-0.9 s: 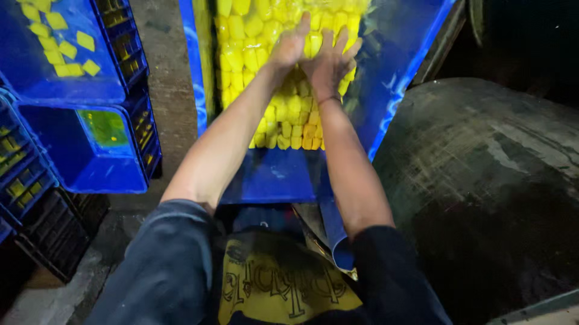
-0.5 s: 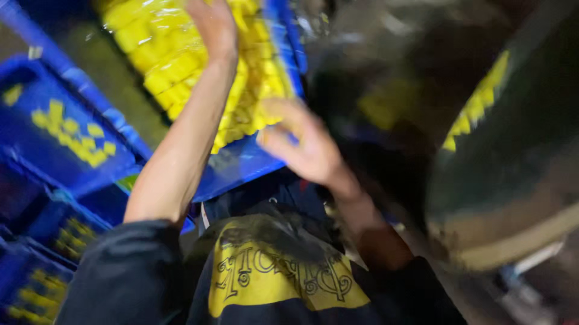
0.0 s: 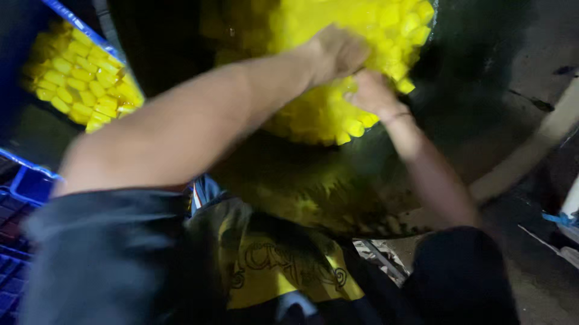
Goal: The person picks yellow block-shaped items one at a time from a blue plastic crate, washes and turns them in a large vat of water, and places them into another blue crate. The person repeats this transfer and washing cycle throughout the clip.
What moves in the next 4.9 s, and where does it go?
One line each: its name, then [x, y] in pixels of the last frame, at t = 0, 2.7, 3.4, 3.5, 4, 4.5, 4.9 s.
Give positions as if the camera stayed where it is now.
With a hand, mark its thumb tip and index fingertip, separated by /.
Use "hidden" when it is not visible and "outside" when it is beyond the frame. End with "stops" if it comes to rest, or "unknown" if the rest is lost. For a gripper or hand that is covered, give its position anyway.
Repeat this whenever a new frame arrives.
bunch of yellow tofu blocks: hidden hidden [115, 65] [68, 68] [90, 77] hidden hidden
right hand: [342, 95]/[350, 78] [165, 130]/[144, 66] [77, 75]/[80, 69] [53, 74]/[60, 57] [77, 66]/[85, 58] [335, 107]/[333, 78] [327, 111]/[327, 111]

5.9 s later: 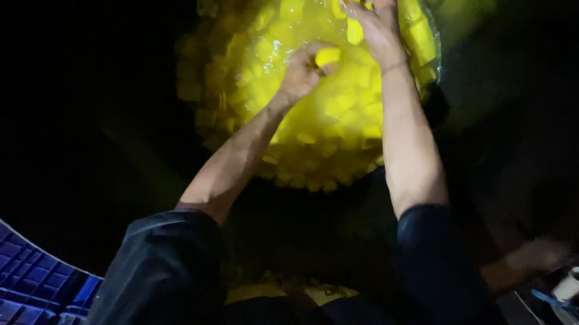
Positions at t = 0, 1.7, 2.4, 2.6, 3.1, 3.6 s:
bunch of yellow tofu blocks: [342, 43] [63, 189] [103, 58] [123, 70] hidden hidden
left hand: [331, 67]/[333, 47] [57, 140]/[54, 108] [86, 101]/[109, 82] [95, 78]/[111, 67] [86, 61]/[88, 57] unknown

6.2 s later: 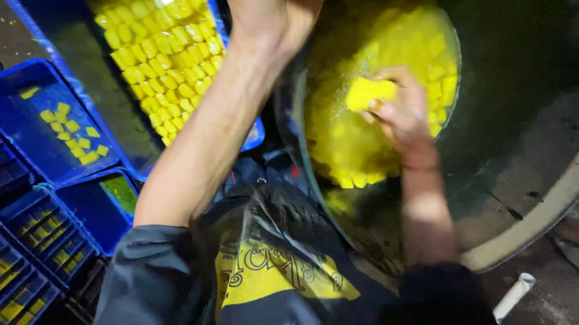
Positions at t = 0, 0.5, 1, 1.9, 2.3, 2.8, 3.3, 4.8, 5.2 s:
bunch of yellow tofu blocks: [369, 94] [217, 72] [150, 19] hidden hidden hidden hidden hidden hidden
bunch of yellow tofu blocks: hidden hidden hidden hidden hidden [353, 110] [352, 63] [280, 4] [227, 92]
right hand: [369, 103]/[371, 80] [182, 82]/[180, 30] [133, 42]/[143, 2] [373, 155]/[379, 128] [329, 149]/[330, 138] [345, 112]/[347, 110] unknown

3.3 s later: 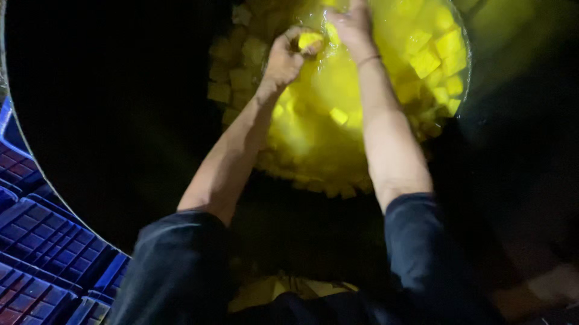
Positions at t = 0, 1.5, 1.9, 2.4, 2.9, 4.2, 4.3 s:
bunch of yellow tofu blocks: [318, 38] [133, 87] [156, 172] [132, 52] hidden hidden hidden
left hand: [317, 43]/[315, 25] [92, 78]/[93, 42] [131, 127]/[161, 95] [119, 73]/[143, 63] [131, 53]/[138, 55] [292, 114]/[295, 107] [296, 108]/[300, 101]

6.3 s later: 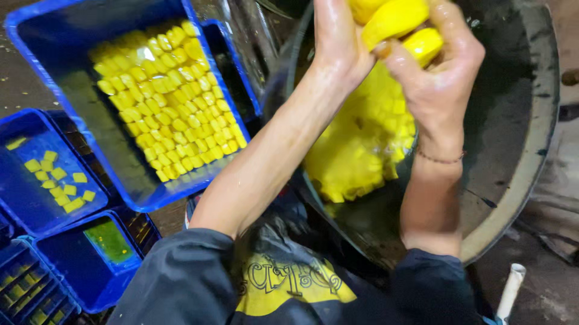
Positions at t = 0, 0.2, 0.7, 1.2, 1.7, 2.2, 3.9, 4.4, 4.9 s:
bunch of yellow tofu blocks: [396, 25] [305, 24] [177, 82] [128, 69] hidden hidden hidden hidden hidden
bunch of yellow tofu blocks: hidden hidden hidden hidden hidden hidden [348, 112] [307, 85] [237, 38]
left hand: outside outside [154, 59]/[186, 47] [172, 101]/[153, 89] [161, 68]/[132, 58] [364, 150]/[373, 133] [342, 98]/[348, 96] unknown
right hand: [385, 50]/[405, 25] [285, 44]/[302, 14] [148, 99]/[136, 59] [115, 86]/[128, 58] [169, 118]/[167, 99] [347, 166]/[357, 158] [353, 109]/[359, 102] [313, 110]/[322, 99] [337, 107]/[343, 89]

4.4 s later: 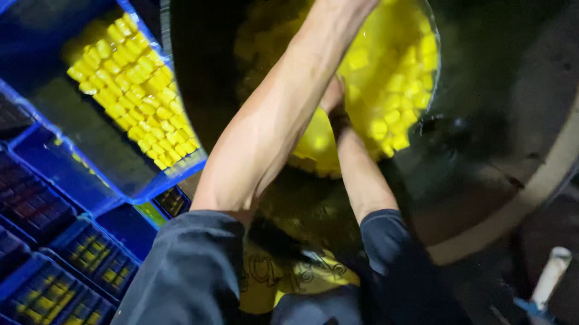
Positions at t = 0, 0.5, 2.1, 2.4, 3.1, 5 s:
bunch of yellow tofu blocks: [287, 45] [175, 6] hidden hidden hidden hidden
bunch of yellow tofu blocks: hidden hidden hidden hidden [315, 137] [181, 22]
right hand: [312, 70]/[322, 54] [293, 79]/[298, 53] [94, 115]/[95, 86] [340, 126]/[354, 104] [306, 138]/[312, 129] [212, 115]/[222, 78]

